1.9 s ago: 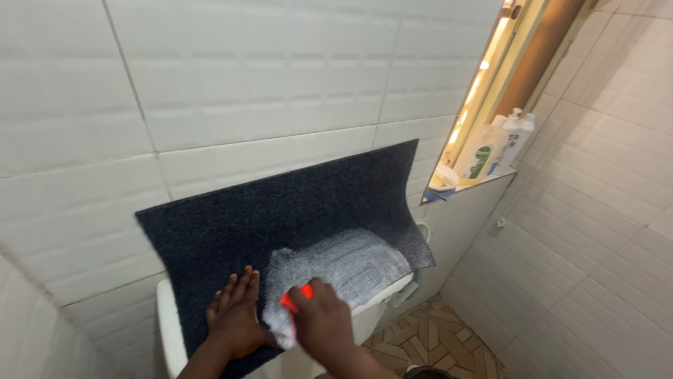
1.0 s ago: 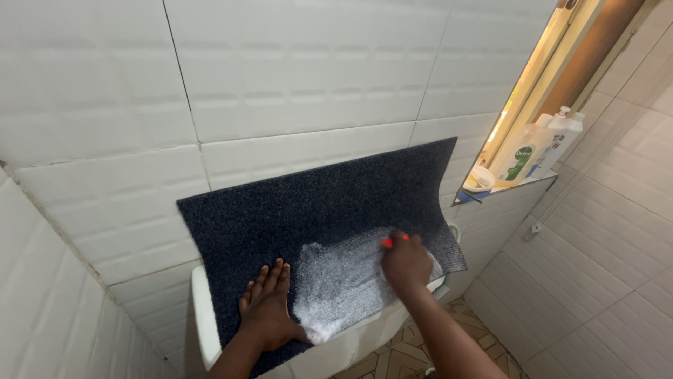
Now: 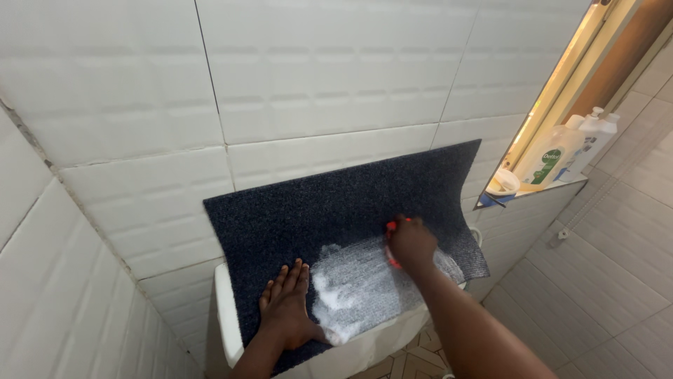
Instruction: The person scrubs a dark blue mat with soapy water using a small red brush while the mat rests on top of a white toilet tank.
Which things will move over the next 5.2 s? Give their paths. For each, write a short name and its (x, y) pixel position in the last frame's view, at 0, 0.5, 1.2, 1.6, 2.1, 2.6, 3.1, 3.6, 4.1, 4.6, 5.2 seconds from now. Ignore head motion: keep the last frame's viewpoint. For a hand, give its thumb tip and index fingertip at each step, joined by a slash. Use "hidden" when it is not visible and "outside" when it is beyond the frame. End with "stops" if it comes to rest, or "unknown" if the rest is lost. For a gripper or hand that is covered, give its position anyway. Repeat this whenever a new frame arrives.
small red scrub brush: (397, 232) (404, 233) (338, 276) (325, 240) (348, 288) (445, 255) (421, 270) (344, 276) (393, 234) (404, 227) (325, 268)
right hand: (390, 226)/(398, 224) (395, 236)/(401, 228) (333, 283)/(334, 272) (320, 243)/(324, 238) (337, 296)/(342, 287) (434, 250)/(440, 249) (408, 272)/(417, 262) (337, 287)/(338, 276) (385, 230)/(391, 225) (399, 229)/(402, 223) (320, 278)/(319, 261)

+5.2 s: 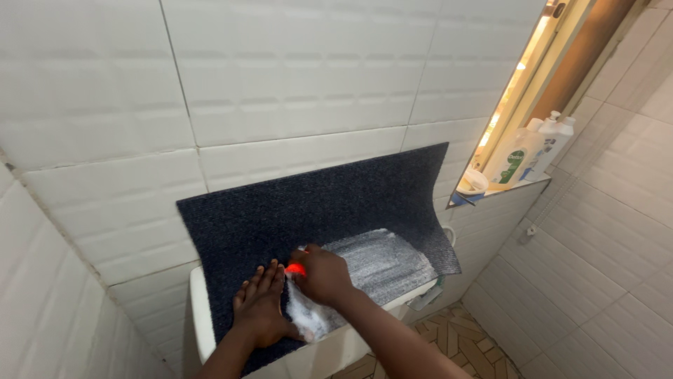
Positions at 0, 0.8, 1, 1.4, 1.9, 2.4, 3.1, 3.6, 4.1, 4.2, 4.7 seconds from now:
small red scrub brush: (300, 268) (333, 278) (334, 258) (329, 270) (357, 267) (301, 285) (372, 230) (301, 262) (305, 254) (297, 265) (306, 319)
right hand: (294, 278)/(293, 262) (335, 301)/(339, 269) (336, 267)/(339, 236) (313, 288)/(324, 258) (345, 272)/(347, 259) (303, 291)/(295, 279) (362, 234)/(368, 222) (304, 265)/(296, 255) (297, 264)/(300, 248) (289, 275)/(291, 259) (312, 338)/(292, 326)

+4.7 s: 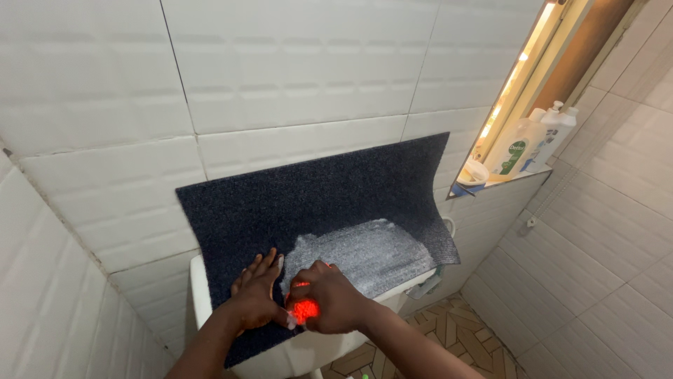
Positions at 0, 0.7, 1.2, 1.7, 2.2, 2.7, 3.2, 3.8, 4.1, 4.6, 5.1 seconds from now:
small red scrub brush: (305, 306) (391, 262) (389, 251) (388, 251) (389, 250) (389, 251) (390, 249) (388, 253) (387, 253) (386, 252) (376, 226)
left hand: (291, 330)/(278, 256) (311, 329)/(277, 254) stops
right hand: (310, 324)/(291, 312) (387, 258)/(387, 251) (378, 256)/(384, 244) (379, 258)/(381, 245) (378, 259)/(381, 244) (379, 260)/(381, 244) (379, 260)/(380, 246) (379, 261)/(378, 247) (372, 265)/(376, 246) (378, 263)/(377, 241) (369, 234)/(373, 218)

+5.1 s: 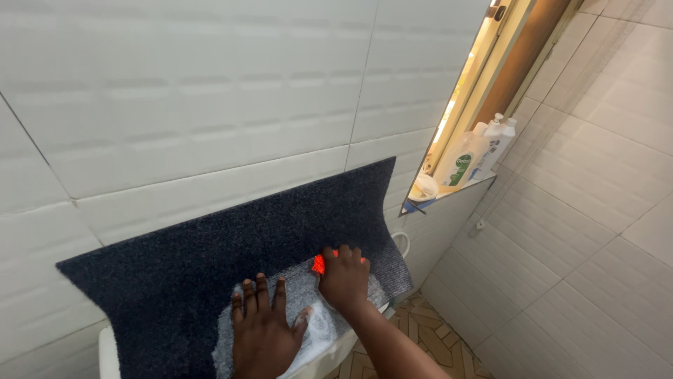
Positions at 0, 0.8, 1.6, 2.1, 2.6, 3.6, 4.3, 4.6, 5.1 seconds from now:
small red scrub brush: (330, 263) (330, 281) (329, 274) (337, 286) (336, 284) (342, 311) (344, 255) stops
left hand: (308, 309)/(279, 277) (301, 303)/(275, 282) stops
right hand: (323, 272)/(326, 254) (320, 296)/(328, 274) (319, 280)/(333, 267) (324, 298)/(331, 274) (323, 298)/(330, 273) (332, 317)/(339, 300) (337, 256)/(347, 245) (335, 259)/(337, 245) (339, 257)/(341, 242)

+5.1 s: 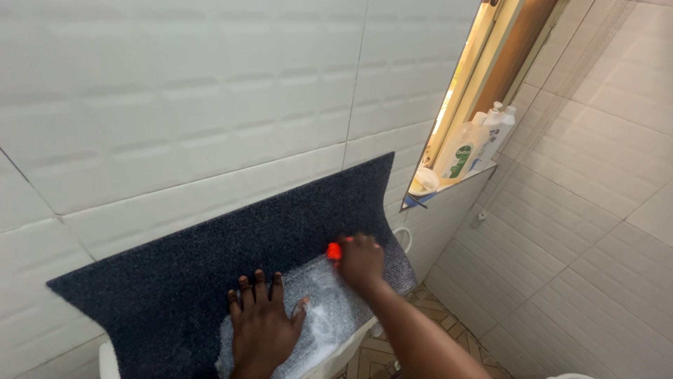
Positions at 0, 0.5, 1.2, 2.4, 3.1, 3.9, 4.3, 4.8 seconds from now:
small red scrub brush: (341, 252) (369, 275) (348, 248) (367, 257) (342, 286) (383, 272) (340, 302) (370, 274)
right hand: (340, 257)/(341, 242) (361, 281)/(367, 267) (344, 258)/(345, 237) (368, 265)/(365, 249) (342, 295)/(341, 275) (374, 272)/(383, 266) (346, 313)/(340, 293) (366, 277)/(370, 264)

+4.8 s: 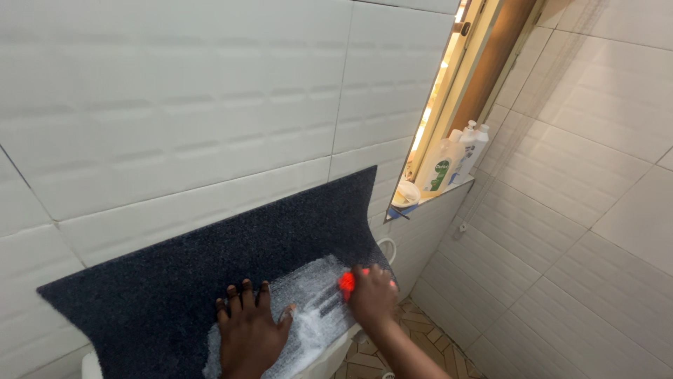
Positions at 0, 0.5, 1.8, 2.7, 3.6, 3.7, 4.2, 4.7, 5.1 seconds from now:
small red scrub brush: (355, 281) (300, 286) (283, 318) (326, 316) (345, 312) (328, 321) outside (318, 307) outside
left hand: (290, 309)/(259, 286) (275, 309)/(260, 285) (251, 303)/(246, 285) (258, 308)/(248, 286) (252, 321)/(249, 301) (247, 325)/(249, 305) (232, 328)/(249, 306) (229, 324)/(253, 288) (239, 300)/(228, 272)
right hand: (351, 284)/(356, 272) (301, 290)/(302, 278) (274, 323)/(274, 312) (316, 325)/(324, 307) (331, 321)/(343, 303) (316, 330)/(326, 310) outside (304, 315)/(317, 296) outside/(207, 374)

